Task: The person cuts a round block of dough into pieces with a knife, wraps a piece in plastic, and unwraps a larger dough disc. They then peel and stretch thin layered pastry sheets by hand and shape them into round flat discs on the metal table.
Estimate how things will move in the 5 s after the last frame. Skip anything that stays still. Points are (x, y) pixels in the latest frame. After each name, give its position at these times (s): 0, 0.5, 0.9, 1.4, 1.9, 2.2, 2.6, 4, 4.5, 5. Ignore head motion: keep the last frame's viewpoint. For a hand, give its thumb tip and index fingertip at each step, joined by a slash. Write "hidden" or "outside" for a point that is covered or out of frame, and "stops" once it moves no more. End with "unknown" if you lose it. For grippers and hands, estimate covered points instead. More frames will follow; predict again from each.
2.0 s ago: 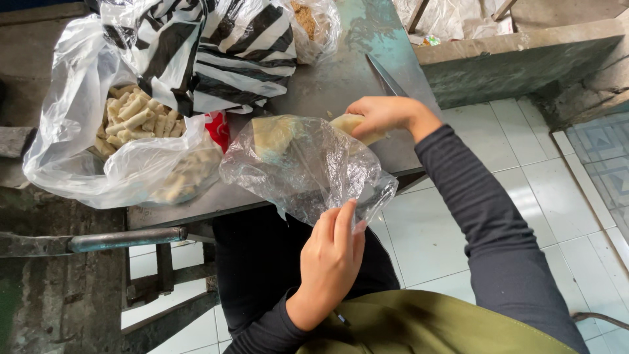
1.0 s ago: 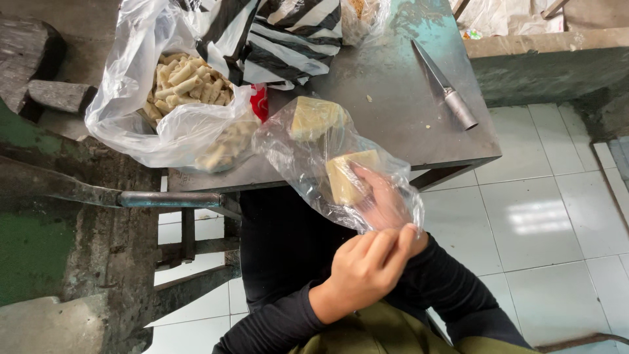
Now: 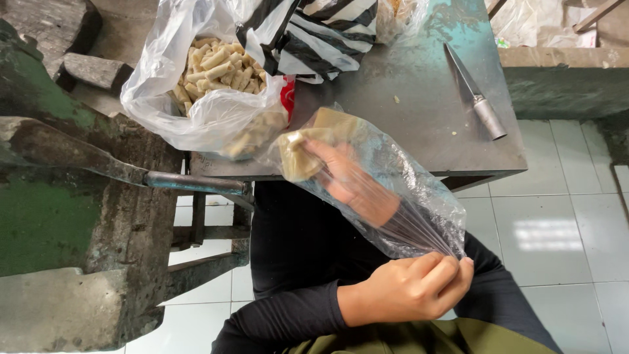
pale dough wedge: (301, 154) (358, 145) (350, 146) (351, 145) (341, 131) (339, 114) (348, 108) (350, 124) (356, 109) (300, 108)
pale dough wedge: (335, 126) (335, 126) (335, 126) (335, 126) (335, 126) (335, 126) (335, 126) (401, 110) (407, 70) (345, 90)
clear plastic bag: (369, 182) (426, 178) (418, 178) (420, 170) (401, 163) (397, 162) (397, 166) (370, 99) (380, 92) (329, 124)
left hand: (447, 271)/(463, 258) (471, 271)/(485, 246) (322, 148)/(317, 141) (316, 144)/(318, 139) (400, 217)/(419, 217) (385, 219)/(393, 217) (366, 189)/(402, 185) (341, 160)/(330, 97) (349, 124)/(333, 108) (303, 127)/(278, 120)
right hand: (310, 144)/(304, 138) (359, 132)/(358, 124) (367, 137)/(379, 122) (365, 161)/(345, 143) (354, 149)/(341, 126) (352, 145)/(340, 115) (400, 191)/(397, 163) (410, 140)/(378, 95) (426, 59)/(395, 62) (339, 108)/(347, 103)

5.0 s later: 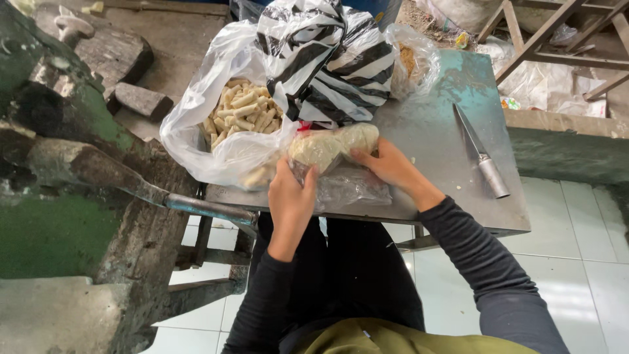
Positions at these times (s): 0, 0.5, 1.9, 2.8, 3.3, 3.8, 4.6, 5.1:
clear plastic bag: (339, 169) (355, 180) stops
black and white striped plastic bag: (326, 64) (327, 54) (349, 103) (351, 96) (351, 106) (353, 105) (355, 110) (355, 110)
left hand: (315, 168)/(293, 159) (348, 165)/(289, 132) (299, 169)/(289, 173) (291, 152)/(300, 137) (295, 160)/(302, 143) (296, 157)/(302, 141) (305, 156)/(311, 138) (311, 157)/(315, 139)
right hand: (351, 153)/(359, 149) (323, 122)/(323, 94) (354, 94)/(338, 80) (350, 117)/(337, 97) (368, 125)/(341, 118) (353, 61)/(343, 47) (390, 108)/(387, 92) (382, 91)/(383, 65)

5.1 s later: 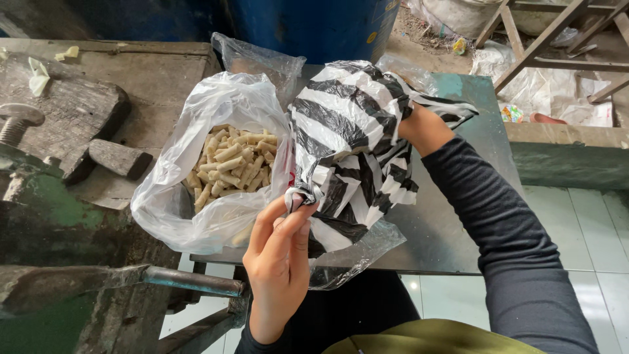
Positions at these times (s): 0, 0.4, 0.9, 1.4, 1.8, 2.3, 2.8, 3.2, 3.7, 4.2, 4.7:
black and white striped plastic bag: (352, 149) (352, 153) (347, 153) (353, 140) (359, 124) (373, 148) (375, 143) (369, 150) (337, 150) (288, 144) (306, 155)
round stack of pastry sheets: hidden hidden hidden (352, 143) (349, 127) (586, 170) (566, 280) (506, 298) (528, 303) (531, 311) (564, 349)
left hand: (304, 221)/(307, 203) (304, 223)/(307, 204) (305, 222)/(307, 205) (303, 208)/(307, 190) (310, 194)/(310, 169) (335, 271)/(336, 223) (358, 254)/(355, 222) (312, 225)/(302, 209) (421, 166)/(441, 128) (307, 86)/(303, 59) (509, 211)/(520, 211)
right hand: (381, 122)/(381, 93) (382, 142)/(383, 113) (350, 149)/(340, 129) (349, 47)/(338, 50) (360, 75)/(363, 80) outside (609, 294)/(623, 288) (568, 301)/(576, 292) (594, 322)/(606, 317) (596, 328)/(605, 319) outside

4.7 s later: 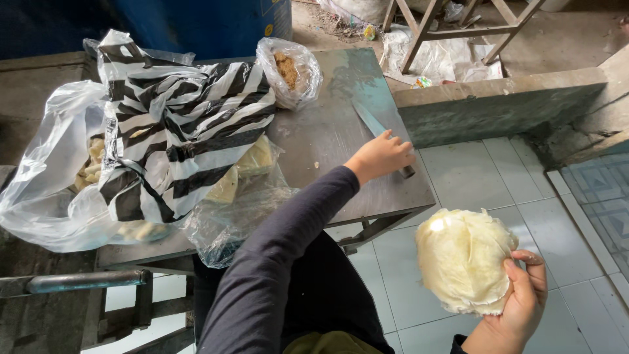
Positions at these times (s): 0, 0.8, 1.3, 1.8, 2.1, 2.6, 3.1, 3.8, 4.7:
knife with metal handle: (381, 138) (201, 115) (205, 130) stops
round stack of pastry sheets: (467, 261) (410, 224) (345, 155) (442, 122) (360, 153) (312, 166) (337, 165) (346, 166) (431, 146)
left hand: (406, 158)/(415, 156) (236, 141)/(243, 132) (252, 225)/(263, 223) (330, 225)/(341, 202) (300, 195)/(330, 191) (270, 177)/(314, 168) (326, 193)/(285, 161) (292, 201)/(268, 175) (306, 123)/(308, 126)
right hand: (513, 265)/(517, 263) (452, 218)/(454, 210) (369, 138)/(372, 129) (480, 111)/(490, 102) (378, 136)/(381, 119) (332, 156)/(334, 138) (361, 139)/(365, 128) (384, 136)/(388, 127) (487, 128)/(490, 127)

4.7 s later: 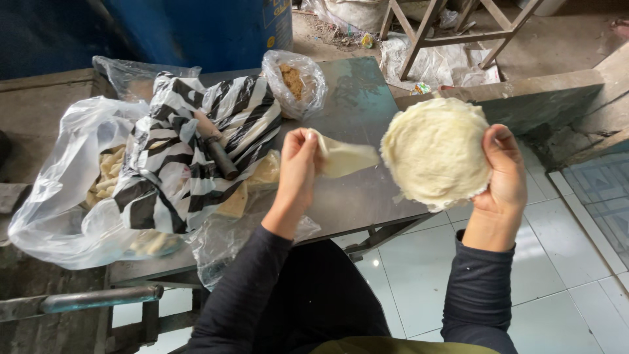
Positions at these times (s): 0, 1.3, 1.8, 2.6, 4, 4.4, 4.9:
round stack of pastry sheets: (437, 151) (481, 173) (478, 174) (486, 184) (483, 190) (481, 189) (442, 175)
thin round pastry sheet: (344, 157) (348, 162) (351, 186) (347, 194) (359, 180) (364, 169) (364, 169)
left hand: (312, 132)/(314, 135) (349, 176)/(348, 170) (359, 165)/(359, 148) (357, 190)/(361, 182) (375, 162)/(376, 159) (363, 148)/(360, 135) (356, 158)/(348, 143)
right hand: (494, 132)/(496, 131) (545, 160)/(545, 163) (539, 161)/(539, 164) (548, 175)/(548, 178) (545, 179)/(544, 182) (540, 179)/(540, 179) (496, 159)/(496, 160)

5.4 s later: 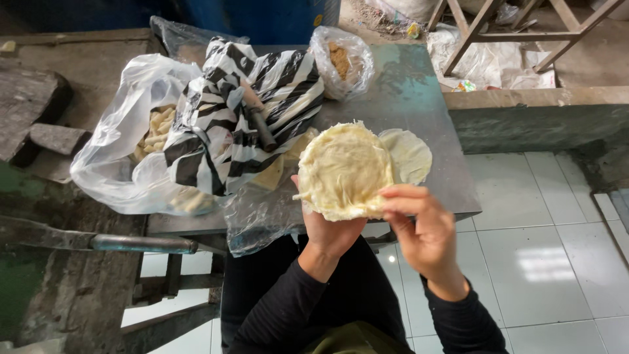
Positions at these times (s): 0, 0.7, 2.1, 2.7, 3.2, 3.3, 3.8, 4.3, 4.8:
round stack of pastry sheets: (345, 171) (318, 196) (320, 206) (325, 204) (332, 202) (329, 202) (334, 204) (334, 204) (342, 206)
left hand: (293, 176)/(345, 151) (298, 219)/(335, 195) (320, 251)/(354, 219) (320, 251)/(348, 210) (333, 229)/(358, 212) (332, 228)/(365, 219) (347, 235)/(364, 225) (347, 240)/(362, 220) (344, 227)/(352, 199)
right hand: (384, 205)/(386, 200) (335, 225)/(341, 216) (349, 213)/(348, 217) (349, 219)/(347, 221) (344, 227)/(340, 216) (344, 234)/(345, 225) (353, 228)/(340, 224) (351, 224)/(342, 215) (361, 182)/(358, 182)

